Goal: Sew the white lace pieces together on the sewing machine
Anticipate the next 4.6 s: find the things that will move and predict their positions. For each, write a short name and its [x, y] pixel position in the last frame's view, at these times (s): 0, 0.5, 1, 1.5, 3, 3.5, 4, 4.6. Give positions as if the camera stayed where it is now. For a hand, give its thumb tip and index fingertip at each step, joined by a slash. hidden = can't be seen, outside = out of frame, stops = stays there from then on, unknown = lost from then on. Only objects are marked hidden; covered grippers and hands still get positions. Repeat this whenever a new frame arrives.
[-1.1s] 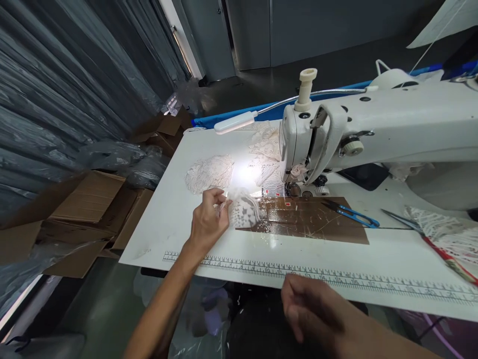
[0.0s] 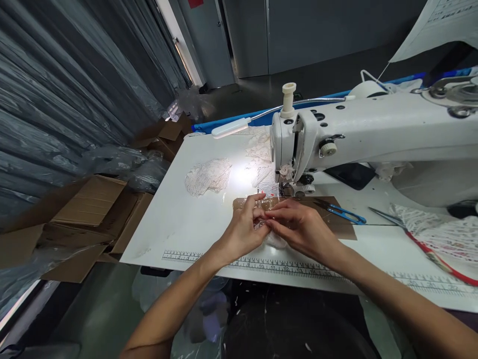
white lace piece: [272, 235] [273, 234] [266, 233] [258, 253] [218, 181] [262, 212] [261, 211] [258, 207]
left hand: [271, 225]/[267, 197] [278, 226]/[270, 204] [272, 214]/[269, 220] [276, 244]/[269, 248] [219, 176]/[218, 172] [272, 231]/[274, 217] [267, 219]/[269, 220] [262, 210]/[268, 211]
right hand: [270, 222]/[264, 219] [275, 208]/[274, 218] [273, 211]/[273, 221] [278, 242]/[276, 248] [286, 321]/[302, 328] [322, 317]/[320, 321] [278, 229]/[279, 222] [275, 220]/[276, 223]

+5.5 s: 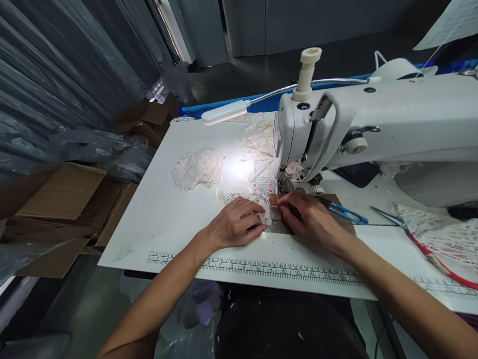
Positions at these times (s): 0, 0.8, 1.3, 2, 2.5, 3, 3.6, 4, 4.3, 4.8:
white lace piece: [264, 177] [262, 161] stops
left hand: [266, 227]/[261, 227] [272, 172]/[271, 176] [271, 224]/[271, 221] [272, 219]/[273, 220] [270, 218]/[273, 220] [271, 220]/[273, 221] [271, 219]/[272, 221] [276, 227]/[272, 216] [273, 222]/[270, 207] [273, 221]/[268, 208]
right hand: [285, 212]/[277, 210] [286, 230]/[272, 222] [299, 212]/[286, 213] [298, 216]/[280, 208] [291, 214]/[276, 203] [292, 216]/[275, 205] [293, 224]/[274, 214] stops

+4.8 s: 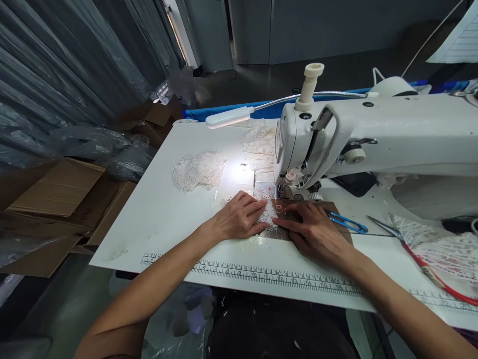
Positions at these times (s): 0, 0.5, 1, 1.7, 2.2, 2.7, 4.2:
white lace piece: [261, 207] [260, 206] [265, 198] [265, 197] [266, 198] [266, 197] [265, 190]
left hand: [271, 227]/[266, 213] [270, 224]/[270, 209] [272, 212]/[275, 203] [273, 212]/[278, 199] [273, 212]/[278, 200] [273, 212]/[278, 201] [276, 205]/[275, 195]
right hand: [290, 230]/[274, 223] [290, 230]/[274, 222] [291, 226]/[274, 216] [292, 223]/[275, 212] [292, 223]/[275, 214] [292, 224]/[275, 214] [288, 218]/[277, 204]

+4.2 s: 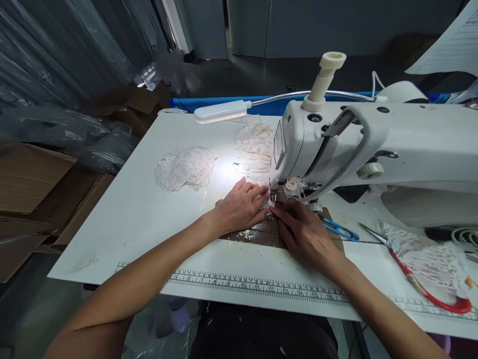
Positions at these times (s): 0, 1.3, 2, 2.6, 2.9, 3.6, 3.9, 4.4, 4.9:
white lace piece: [258, 193] [258, 188] [259, 187] [258, 188] [259, 186] [258, 186] [258, 182] [255, 176] [253, 176]
blue thread snips: [337, 228] [337, 228] [337, 228] [337, 228] [337, 228] [332, 222] [325, 221] [282, 199] [278, 199]
left hand: [269, 211]/[268, 199] [267, 204]/[269, 205] [268, 213]/[267, 213] [267, 213]/[268, 213] [268, 213]/[268, 213] [265, 209]/[270, 214] [272, 205]/[269, 199] [270, 201]/[267, 188] [267, 199]/[264, 187]
right hand: [281, 224]/[270, 208] [281, 224]/[270, 210] [284, 218]/[271, 203] [287, 221]/[270, 208] [285, 223]/[271, 211] [326, 224]/[320, 212] [327, 229]/[325, 230] [282, 207]/[284, 207] [280, 205]/[283, 205]

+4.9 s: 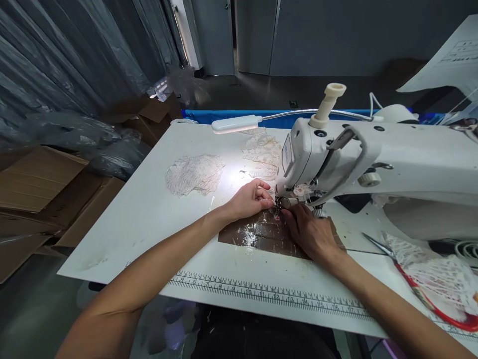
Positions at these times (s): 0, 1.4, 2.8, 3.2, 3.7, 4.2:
white lace piece: [261, 183] [260, 185] [266, 192] stops
blue thread snips: [284, 206] [280, 204] [333, 227] stops
left hand: [273, 206]/[270, 194] [271, 206]/[269, 195] [270, 213]/[274, 215] [271, 215]/[276, 216] stops
right hand: [286, 213]/[288, 213] [278, 206]/[281, 211] [294, 225]/[281, 215] [290, 230]/[274, 220] [292, 229]/[275, 219] [292, 227]/[275, 213]

